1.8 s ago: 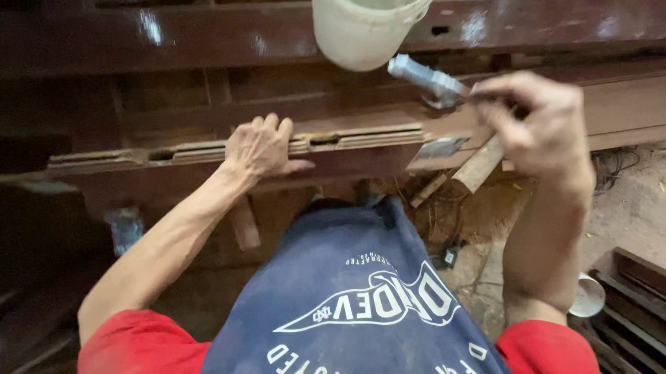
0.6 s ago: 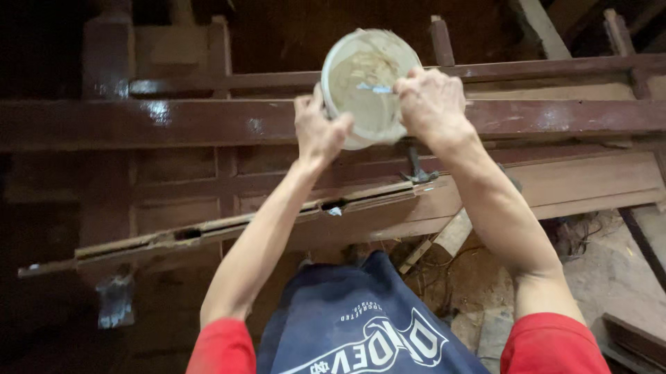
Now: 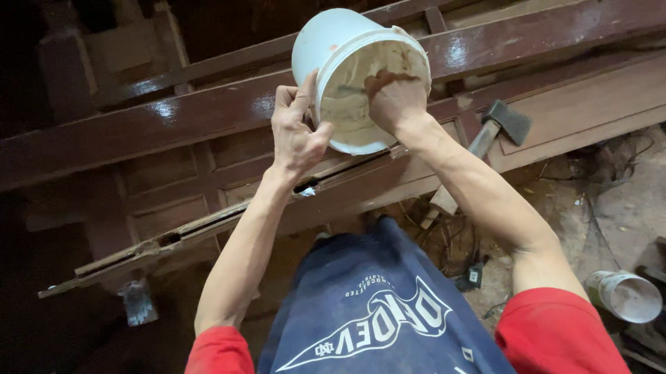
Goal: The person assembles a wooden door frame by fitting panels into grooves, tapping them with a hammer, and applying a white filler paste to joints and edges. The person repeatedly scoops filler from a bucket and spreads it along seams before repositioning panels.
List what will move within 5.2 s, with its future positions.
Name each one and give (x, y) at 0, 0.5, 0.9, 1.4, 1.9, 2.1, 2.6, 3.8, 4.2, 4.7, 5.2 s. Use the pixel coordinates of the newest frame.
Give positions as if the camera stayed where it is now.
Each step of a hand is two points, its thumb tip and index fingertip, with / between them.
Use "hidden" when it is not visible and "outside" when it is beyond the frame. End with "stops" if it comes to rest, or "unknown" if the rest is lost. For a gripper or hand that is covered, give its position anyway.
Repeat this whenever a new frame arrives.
white plastic filler bucket: (360, 81) (362, 84) (357, 87) (337, 73) (310, 86) (312, 83) (316, 73) (338, 103) (307, 59) (287, 58) (287, 58)
paste-coated filler spatula: (359, 91) (358, 101) (357, 109) (364, 95) (340, 202) (348, 196) (364, 80) (337, 125) (366, 72) (263, 196) (229, 224)
left hand: (323, 123)/(313, 71) (326, 134)/(319, 83) (323, 135)/(314, 88) (295, 107)/(270, 60) (274, 65)/(277, 76) (277, 68)/(281, 82) (291, 123)/(261, 80) (296, 141)/(277, 95) (269, 87)/(256, 54) (115, 210)/(104, 197) (135, 265)/(109, 265)
right hand: (380, 88)/(381, 89) (383, 88)/(391, 97) (365, 112)/(372, 110) (376, 108)/(374, 103) (354, 229)/(340, 218) (354, 221)/(342, 211) (378, 112)/(370, 98) (335, 126)/(345, 117) (379, 87)/(373, 82) (260, 222)/(243, 217) (212, 266)/(207, 260)

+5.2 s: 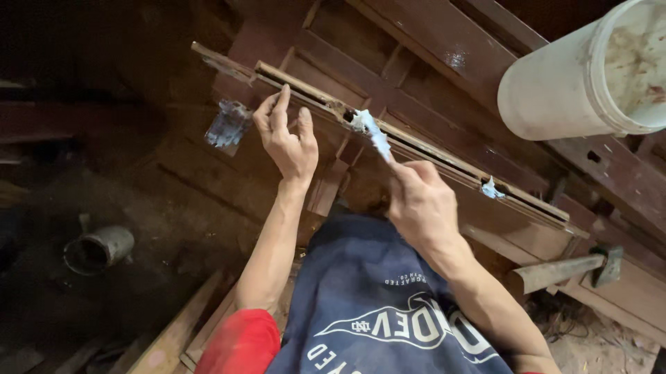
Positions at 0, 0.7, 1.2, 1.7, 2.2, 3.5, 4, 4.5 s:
paste-coated filler spatula: (382, 146) (402, 152) (499, 115) (620, 70) hidden hidden hidden hidden
red-brown grooved door rail with tenons: (401, 156) (401, 156) (391, 161) (420, 166) outside outside outside outside
left hand: (304, 109)/(287, 86) (305, 117)/(286, 97) (463, 198)/(493, 157) (446, 196)/(454, 161) outside outside outside outside
right hand: (390, 181)/(385, 171) (423, 193)/(422, 177) outside (491, 271)/(492, 268) (566, 328)/(571, 307) outside outside outside

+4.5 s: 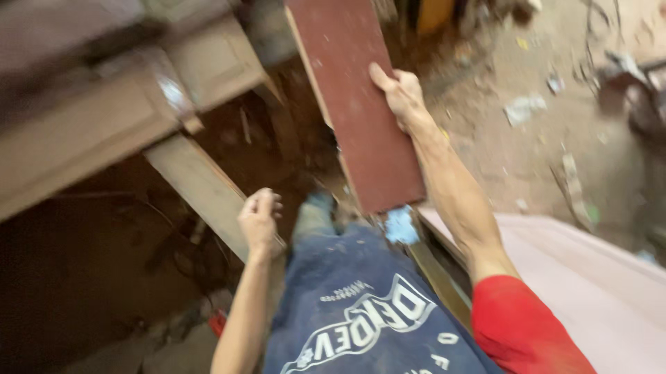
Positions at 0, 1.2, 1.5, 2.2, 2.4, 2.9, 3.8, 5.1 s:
red-brown grooved door rail with tenons: (354, 93) (326, 37) (293, 56) outside outside outside outside outside
left hand: (266, 193)/(271, 191) (324, 80)/(311, 62) (345, 100)/(329, 80) (286, 174)/(276, 176) (293, 155)/(286, 158) (308, 92)/(301, 96) (286, 26)/(277, 28) (274, 42)/(258, 61)
right hand: (374, 68)/(369, 74) (330, 45)/(327, 45) (324, 53)/(318, 53) outside outside outside outside outside

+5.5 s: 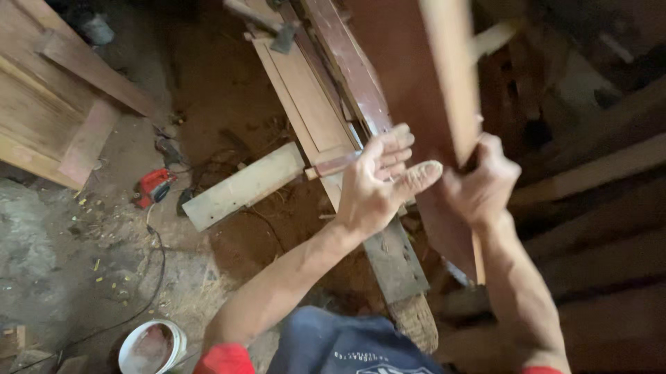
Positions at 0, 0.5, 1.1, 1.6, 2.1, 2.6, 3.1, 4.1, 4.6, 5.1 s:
red-brown grooved door rail with tenons: (432, 114) (457, 212) (441, 238) (448, 227) (450, 220) (453, 215) (450, 221) (449, 219) (454, 218) (454, 215)
left hand: (426, 175)/(402, 130) (287, 287)/(276, 283) (366, 255)/(359, 243) (382, 231)/(380, 219) (392, 200)/(387, 179) (395, 208)/(393, 182) (396, 208)/(392, 183) (448, 170)/(451, 162) (477, 173)/(460, 172) (469, 177)/(464, 176)
right hand: (439, 151)/(465, 142) (495, 200)/(495, 193) (461, 241)/(450, 237) (470, 229)/(460, 224) (470, 221)/(460, 216) (467, 223)/(463, 217) (464, 228)/(459, 225) (464, 225)/(460, 224) (462, 222)/(462, 224) (461, 219)/(459, 220)

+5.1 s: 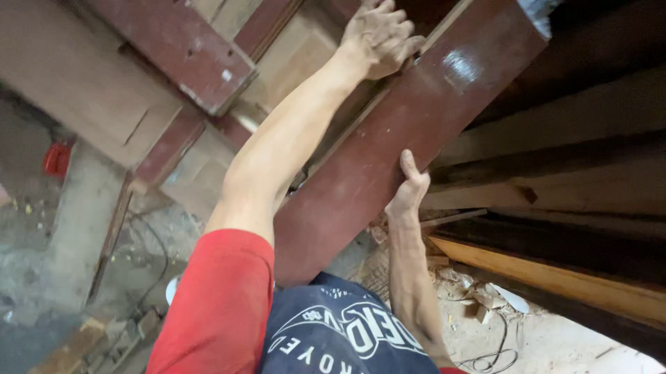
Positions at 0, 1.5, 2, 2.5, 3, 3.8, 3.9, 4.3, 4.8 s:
red-brown grooved door rail with tenons: (395, 140) (361, 170) (366, 163) (373, 157) (371, 153) (349, 171) (351, 176) (364, 179) (373, 156)
left hand: (411, 49)/(406, 44) (251, 232)/(214, 230) (265, 231)/(232, 223) (256, 233)/(231, 215) (256, 237)/(237, 222) (261, 234)/(234, 221) (260, 235)/(234, 219) (259, 234)/(235, 225) (328, 259)/(297, 210)

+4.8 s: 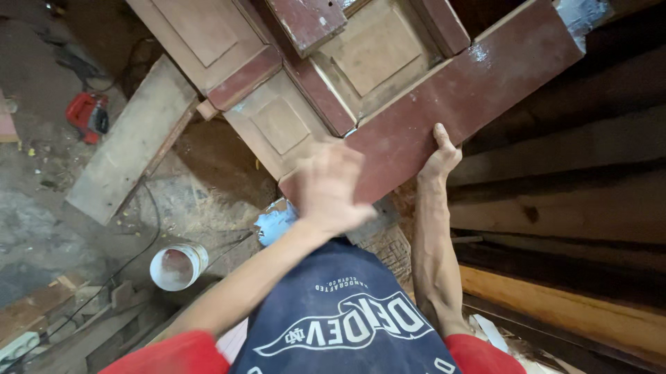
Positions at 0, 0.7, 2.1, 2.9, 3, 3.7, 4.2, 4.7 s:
red-brown grooved door rail with tenons: (429, 112) (432, 118) (431, 115) (423, 111) (422, 115) (425, 127) stops
left hand: (366, 205)/(351, 150) (375, 202)/(380, 145) (373, 208)/(377, 151) (371, 197)/(360, 158) (351, 191)/(346, 174) (62, 253)/(61, 244) (54, 243)/(63, 242) (32, 150)/(40, 149)
right hand: (439, 126)/(446, 116) (487, 123)/(483, 105) (281, 32)/outside (377, 122)/(394, 105) (383, 137)/(399, 122) (85, 227)/(82, 218) (31, 258)/(22, 235) (1, 162)/(15, 150)

